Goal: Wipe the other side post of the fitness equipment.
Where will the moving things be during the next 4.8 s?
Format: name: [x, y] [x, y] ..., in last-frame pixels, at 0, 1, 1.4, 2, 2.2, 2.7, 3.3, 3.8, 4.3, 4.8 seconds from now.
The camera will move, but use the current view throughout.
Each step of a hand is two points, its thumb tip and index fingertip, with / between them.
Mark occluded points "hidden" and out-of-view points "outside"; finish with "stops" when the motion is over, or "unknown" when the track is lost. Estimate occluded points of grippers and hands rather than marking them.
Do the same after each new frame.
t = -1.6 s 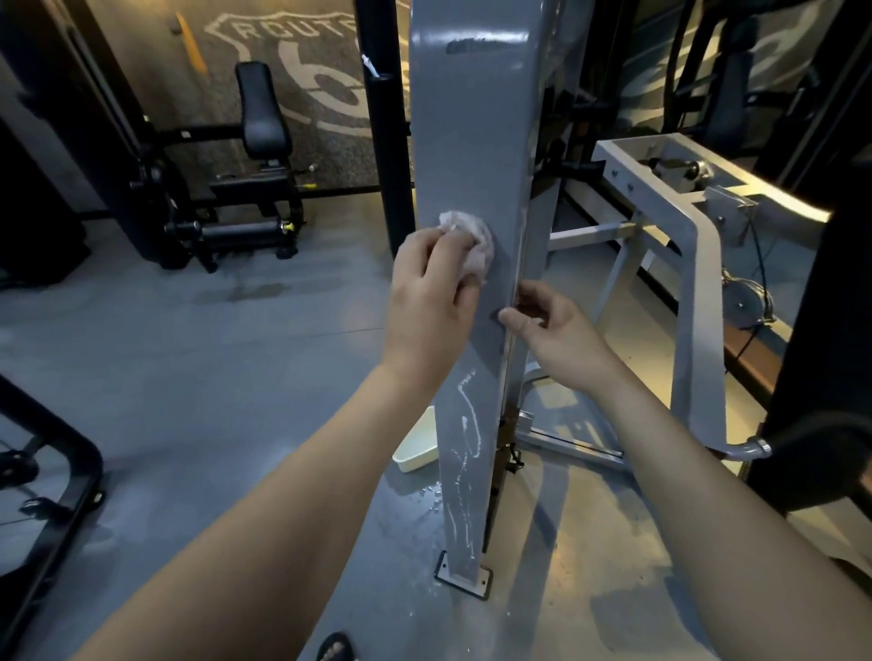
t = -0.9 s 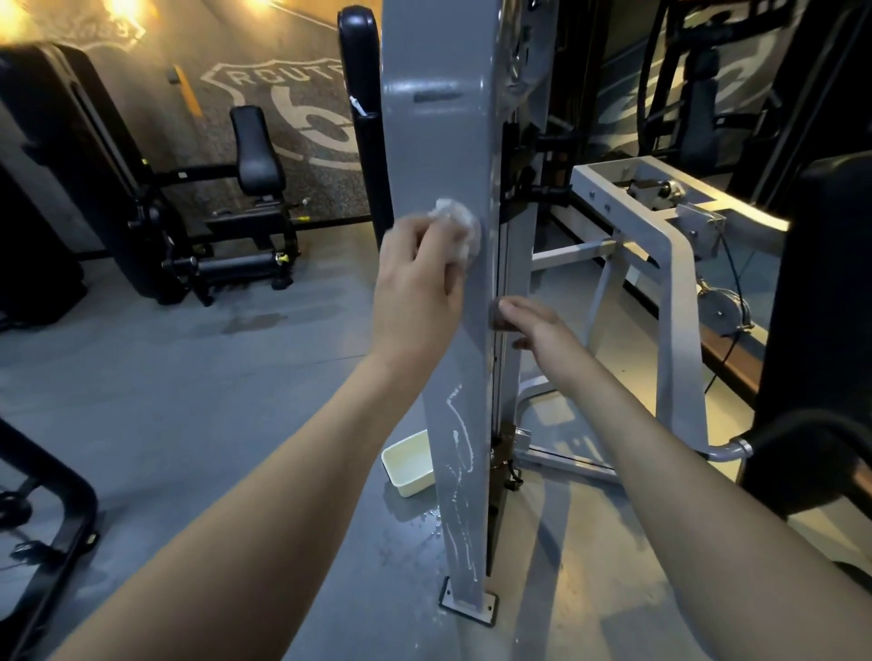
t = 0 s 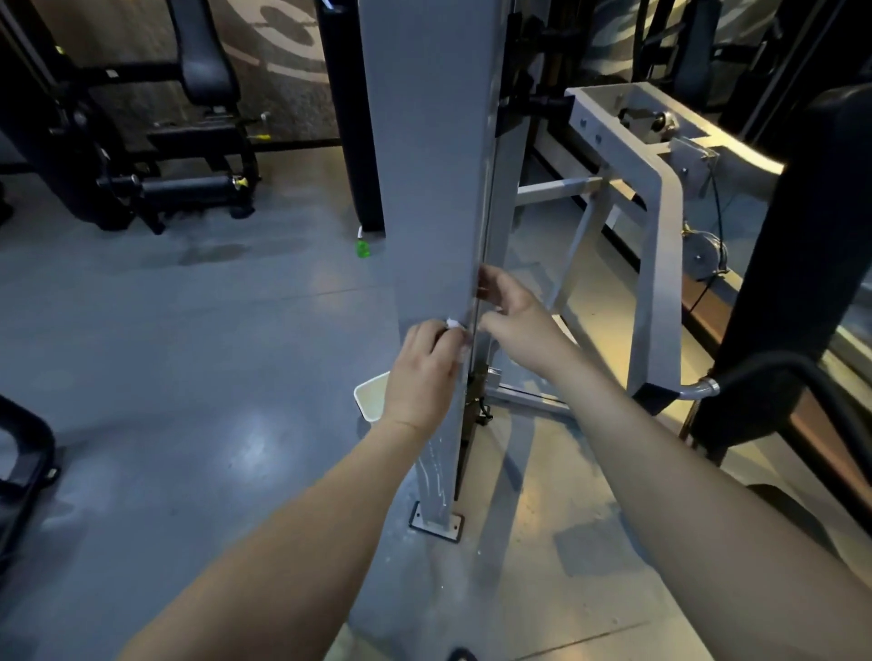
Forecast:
white cleaning wipe: [455, 327] [435, 297] [430, 313] [439, 328] [436, 370] [431, 379] [422, 377] [439, 377] [442, 385] [445, 370]
left hand: [447, 355]/[455, 338] [431, 317]/[431, 307] [424, 335]/[427, 322] [432, 343]/[437, 336] [436, 381]/[445, 381] [434, 389]/[440, 389] [435, 386]/[433, 388] [445, 393]/[445, 389] [454, 392]/[453, 390] [444, 364]/[423, 363]
right hand: [481, 325]/[469, 274] [471, 317]/[466, 283] [474, 330]/[467, 304] [469, 337]/[463, 304] [469, 343]/[461, 304] [472, 352]/[456, 319] [474, 349]/[455, 323] [481, 353]/[455, 325] stops

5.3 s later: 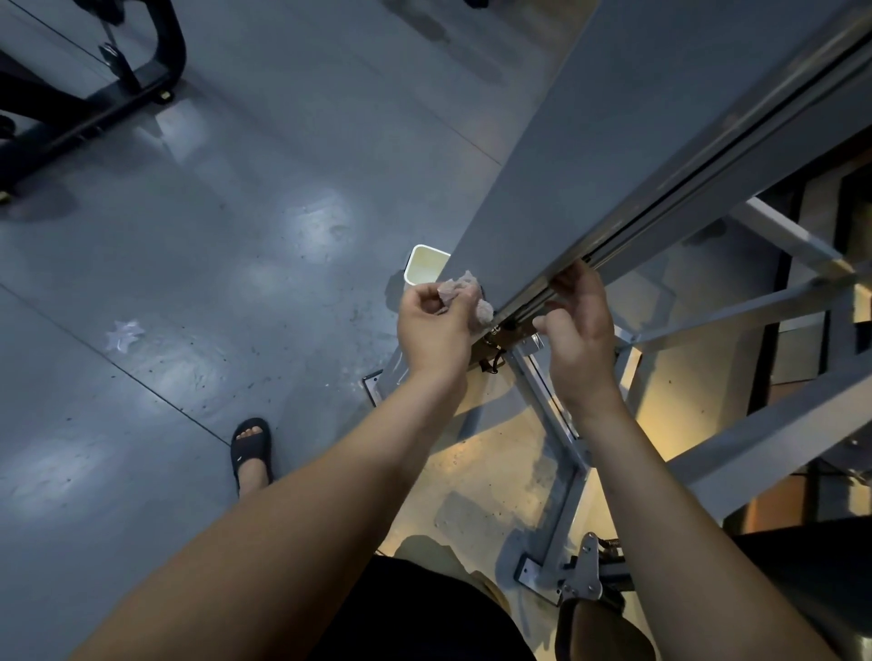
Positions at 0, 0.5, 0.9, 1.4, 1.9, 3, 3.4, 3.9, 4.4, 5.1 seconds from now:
white cleaning wipe: [467, 296] [488, 281] [489, 291] [465, 311] [448, 325] [440, 308] [444, 299] [435, 310] stops
left hand: [473, 289]/[454, 291] [488, 304]/[491, 274] [486, 297]/[489, 281] [461, 308]/[463, 315] [448, 315]/[449, 329] [433, 293]/[444, 311] [433, 285]/[444, 305] [420, 294]/[428, 317] [426, 296]/[433, 317] [427, 297]/[439, 314]
right hand: [542, 312]/[547, 257] [540, 314]/[541, 261] [533, 319]/[536, 271] [531, 316]/[529, 280] [500, 303]/[518, 275] [495, 294]/[515, 279] stops

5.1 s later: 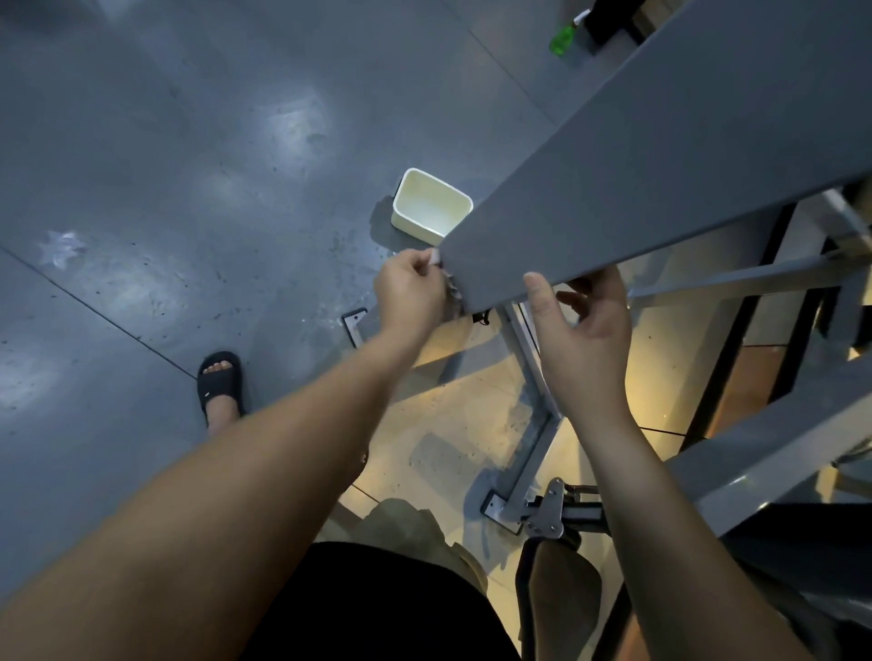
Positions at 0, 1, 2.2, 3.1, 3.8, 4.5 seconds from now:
white cleaning wipe: [443, 271] [371, 311] [360, 311] [444, 297] [422, 288] [424, 290]
left hand: [436, 255]/[448, 276] [355, 319]/[350, 305] [345, 283]/[359, 282] [424, 251]/[410, 266] [437, 238]/[438, 239] [434, 233]/[449, 237]
right hand: [535, 274]/[561, 249] [357, 342]/[386, 300] [349, 314]/[364, 321] [436, 306]/[441, 306] [421, 307]/[431, 292] [424, 307]/[435, 293]

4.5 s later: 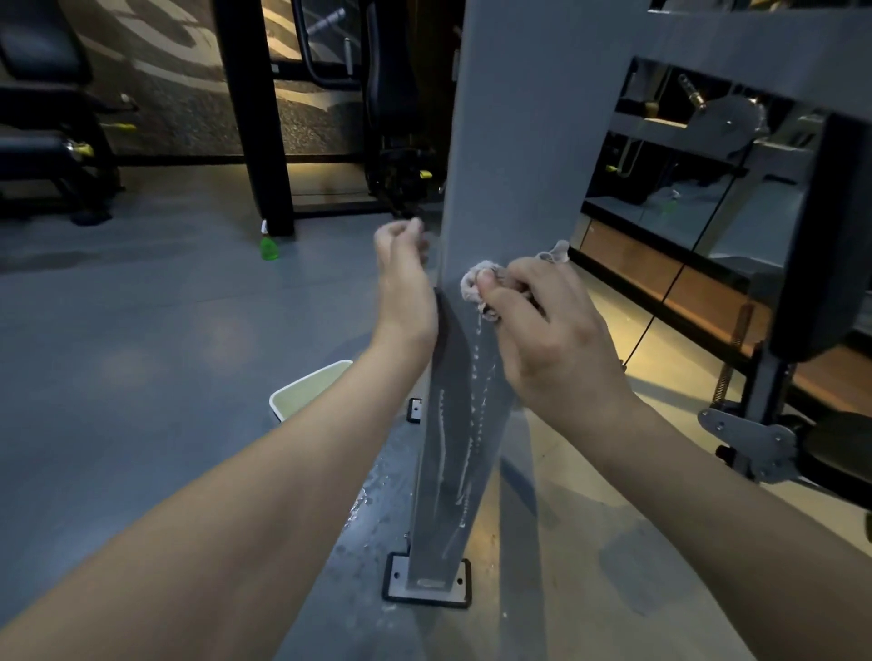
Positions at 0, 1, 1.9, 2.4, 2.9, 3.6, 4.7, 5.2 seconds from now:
white cleaning wipe: [486, 285] [468, 330] [472, 308] [513, 299] [498, 358] [510, 347] [470, 416] [471, 429]
left hand: [414, 223]/[424, 232] [471, 123]/[439, 112] [493, 115]/[449, 122] [428, 190]/[432, 185] [420, 221]/[437, 207] [425, 219]/[446, 209] [423, 220]/[450, 214] [423, 221]/[450, 217]
right hand: [515, 293]/[499, 271] [500, 356]/[471, 325] [494, 342]/[465, 318] [551, 331]/[521, 292] [518, 377]/[505, 351] [530, 360]/[518, 344] [496, 441]/[476, 417] [492, 459]/[471, 430]

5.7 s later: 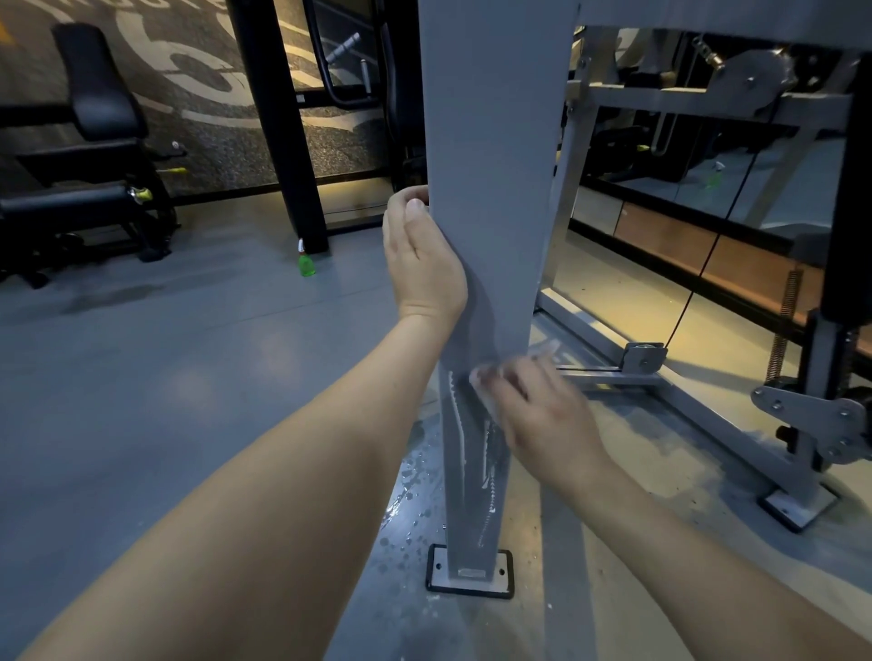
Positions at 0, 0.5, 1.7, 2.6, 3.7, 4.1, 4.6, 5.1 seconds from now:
white cleaning wipe: [488, 380] [481, 335] [508, 365] [485, 443] [483, 464] [452, 502] [437, 557] [448, 562]
left hand: [410, 211]/[438, 204] [414, 214]/[435, 202] [422, 269]/[429, 267] [416, 271]/[425, 263] [422, 466]/[427, 459] [434, 505]/[437, 511] [417, 531]/[444, 535] [418, 533]/[415, 523]
right hand: [506, 391]/[492, 370] [498, 326]/[495, 320] [516, 367]/[514, 358] [497, 464]/[484, 437] [490, 465]/[482, 452] [468, 483]/[461, 490] [467, 531]/[461, 527] [470, 562]/[479, 571]

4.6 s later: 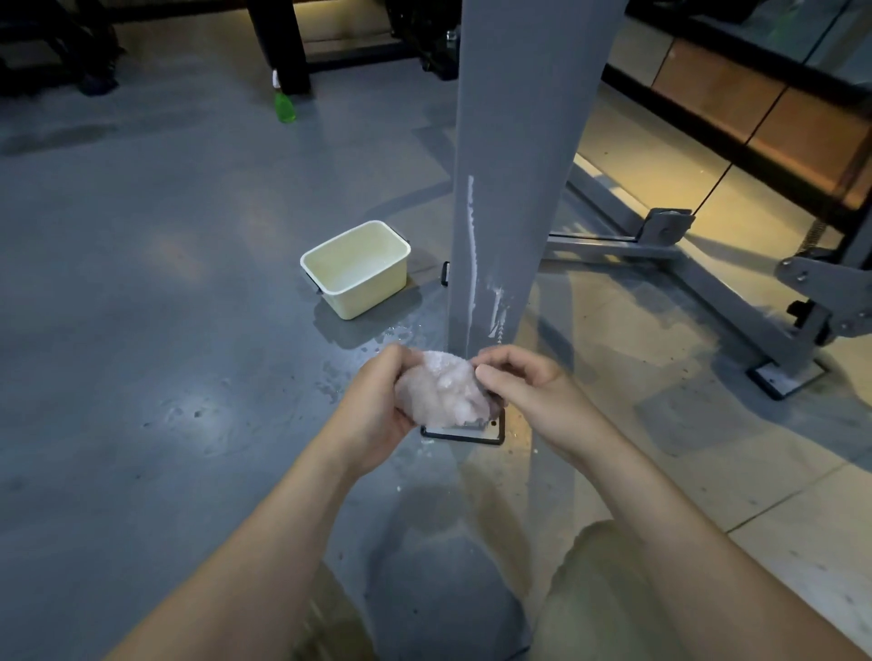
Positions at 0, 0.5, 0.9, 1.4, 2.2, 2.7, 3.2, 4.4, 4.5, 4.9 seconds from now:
white cleaning wipe: [444, 391] [456, 396] [471, 400] [451, 395] [480, 342] [482, 316] [491, 172] [464, 101] [469, 174] [494, 108]
left hand: [423, 365]/[451, 373] [422, 369]/[419, 359] [452, 381]/[449, 362] [429, 386]/[449, 384] [469, 357]/[465, 333] [450, 309]/[454, 291] [436, 302]/[433, 260] [445, 304]/[450, 265] stops
right hand: [478, 367]/[471, 364] [482, 395]/[491, 403] [490, 417]/[465, 351] [470, 388]/[477, 341] [503, 327]/[472, 329] [488, 312]/[495, 308] [513, 186]/[503, 161] [497, 129]/[458, 75] [497, 197]/[455, 148] [508, 139]/[493, 83]

